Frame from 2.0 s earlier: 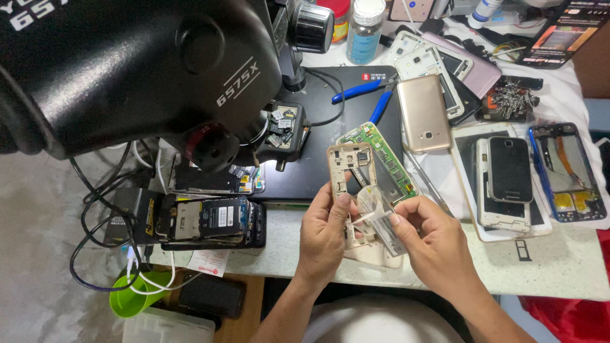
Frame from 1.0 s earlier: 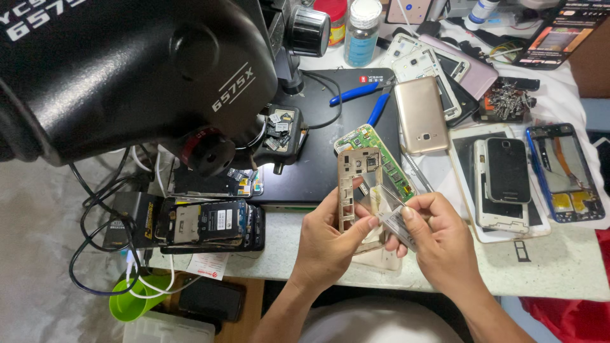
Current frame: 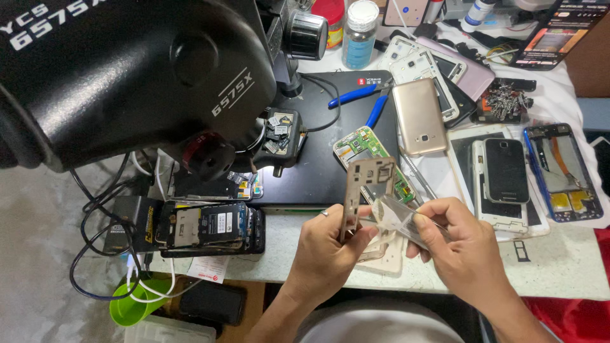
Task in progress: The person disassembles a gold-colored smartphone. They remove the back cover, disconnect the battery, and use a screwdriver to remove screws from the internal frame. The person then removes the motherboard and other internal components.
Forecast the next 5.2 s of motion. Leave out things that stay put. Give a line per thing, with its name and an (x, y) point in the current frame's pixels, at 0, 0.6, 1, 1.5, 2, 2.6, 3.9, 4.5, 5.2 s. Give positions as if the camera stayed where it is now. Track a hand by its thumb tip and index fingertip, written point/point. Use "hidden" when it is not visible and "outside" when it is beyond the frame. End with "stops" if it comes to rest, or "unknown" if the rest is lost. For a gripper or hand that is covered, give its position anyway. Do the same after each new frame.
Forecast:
gold phone midframe: (367, 202) (338, 197) (365, 195) (370, 197) (384, 203) (348, 204) (354, 215) (334, 209) (359, 213)
silver phone battery: (412, 224) (435, 228) (410, 215) (397, 213) (405, 213) (457, 182) (348, 118) stops
white adhesive tape strip: (383, 219) (400, 208) (385, 207) (381, 214) (390, 219) (363, 217) (353, 216) (384, 253) (364, 248)
left hand: (373, 232)/(371, 217) (352, 215)/(354, 217) (386, 226)/(380, 215) (377, 214)/(383, 219) (388, 223)/(395, 224) (356, 230)/(360, 237) (353, 230)/(359, 235) (327, 210)/(351, 219) (346, 229)/(368, 225)
right hand: (417, 218)/(416, 218) (438, 209)/(432, 207) (408, 222)/(411, 212) (405, 221)/(413, 209) (426, 219)/(435, 213) (470, 192)/(482, 182) (361, 247)/(365, 215) (399, 251)/(392, 247) (367, 255)/(370, 243)

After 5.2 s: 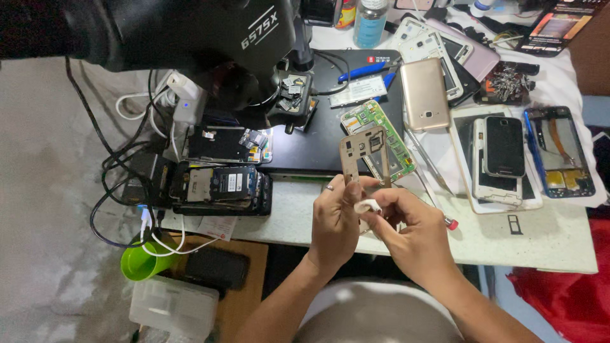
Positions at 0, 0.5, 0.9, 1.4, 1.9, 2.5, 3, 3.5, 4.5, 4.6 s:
gold phone midframe: (365, 171) (337, 171) (327, 178) (335, 178) (346, 183) (334, 173) (356, 188) (369, 219) (355, 207) (355, 207)
white adhesive tape strip: (368, 208) (424, 206) (486, 224) (468, 207) (460, 205) stops
left hand: (353, 183)/(372, 186) (325, 174)/(344, 190) (310, 182)/(333, 196) (319, 185)/(340, 199) (328, 186)/(342, 183) (311, 180)/(327, 173) (340, 202)/(342, 193) (355, 229)/(353, 224) (333, 237)/(314, 228) (334, 237)/(315, 225)
right hand: (369, 218)/(374, 207) (420, 203)/(420, 191) (504, 227)/(504, 207) (484, 231)/(481, 216) (473, 232)/(474, 220) (471, 228)/(481, 221) (372, 254)/(398, 204) (376, 265)/(397, 209) (380, 242)/(391, 196) (378, 242)/(391, 197)

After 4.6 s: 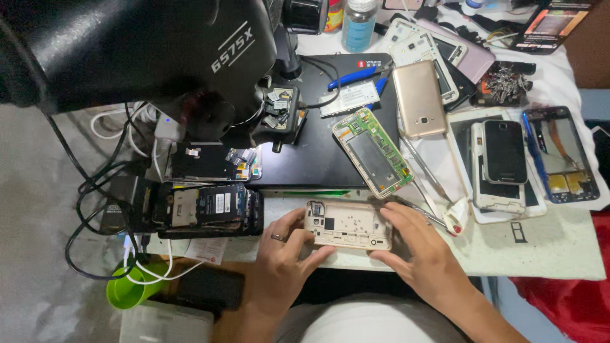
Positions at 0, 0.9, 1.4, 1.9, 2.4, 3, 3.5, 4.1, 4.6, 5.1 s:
gold phone midframe: (348, 226) (333, 221) stops
phone body with green motherboard: (372, 152) (374, 159) (366, 196) (371, 203) (373, 203) (364, 205) stops
left hand: (329, 252)/(309, 241) (351, 220)/(343, 202) (360, 221)/(346, 180) (361, 237)/(345, 187) (360, 235)/(346, 184) (359, 239)/(342, 192) (360, 239)/(342, 192) (359, 239)/(339, 193) (359, 241)/(343, 193) (361, 240)/(345, 191)
right hand: (375, 255)/(386, 209) (403, 181)/(400, 168) (393, 232)/(390, 219) (396, 238)/(394, 228) (396, 240)/(395, 227) (394, 244)/(394, 224) (378, 194)/(380, 182) (361, 183)/(363, 176) (359, 184)/(364, 180) (366, 175)/(367, 169)

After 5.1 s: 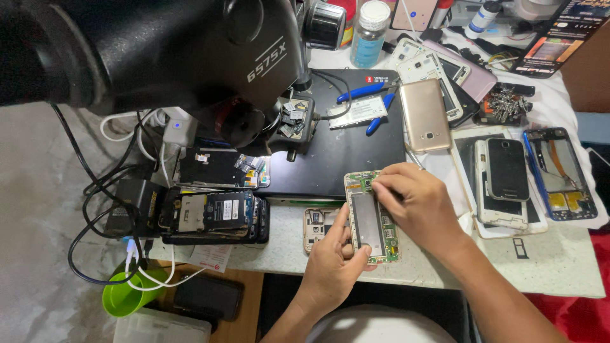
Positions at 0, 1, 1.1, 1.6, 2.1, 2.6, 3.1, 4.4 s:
small camera module: hidden hidden hidden (374, 179) (359, 155) (350, 166) stops
right hand: (375, 186)/(377, 180) (373, 193)/(373, 183) (373, 194)/(372, 185) (378, 188)/(381, 177) (360, 146)/(364, 146) (422, 173)/(416, 164) (372, 184)/(375, 176) (369, 183)/(373, 177)

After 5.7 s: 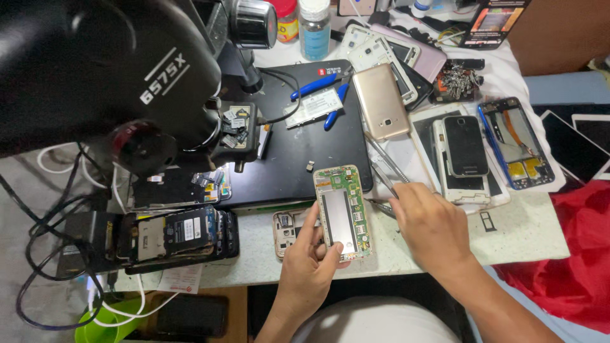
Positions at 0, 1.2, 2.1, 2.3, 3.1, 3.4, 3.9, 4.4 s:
metal tweezers: (385, 181) (372, 193) (371, 195) (371, 196) (383, 167) (386, 188) (380, 212) (389, 226)
right hand: (392, 204)/(397, 191) (375, 202)/(376, 186) (374, 203)/(371, 195) (373, 202)/(371, 195) (396, 187)/(394, 173) (397, 202)/(393, 194) (390, 224)/(389, 210) (399, 237)/(398, 223)

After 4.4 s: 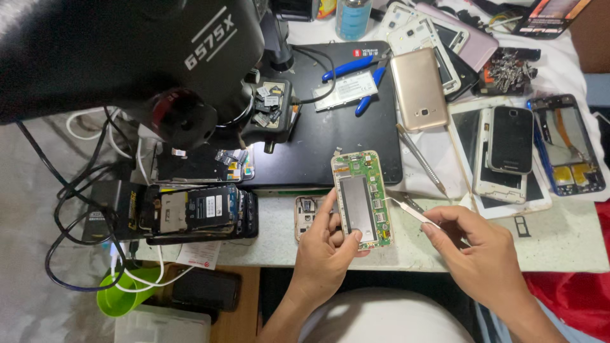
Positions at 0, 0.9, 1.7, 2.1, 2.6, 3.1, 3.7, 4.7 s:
phone body with green motherboard: (362, 200) (357, 196) (337, 194) (324, 194) (324, 193) stops
metal tweezers: (419, 217) (415, 233) (393, 224) (405, 207) (401, 230) (397, 226) (400, 226) (400, 231)
left hand: (357, 234)/(338, 188) (357, 232)/(334, 188) (352, 228)/(330, 206) (342, 224)/(321, 197) stops
right hand: (428, 229)/(428, 215) (399, 253)/(391, 229) (378, 239)/(373, 224) (397, 219)/(398, 198) (405, 242)/(411, 225) (403, 237)/(407, 231) (406, 235)/(408, 230) (409, 239)/(403, 228)

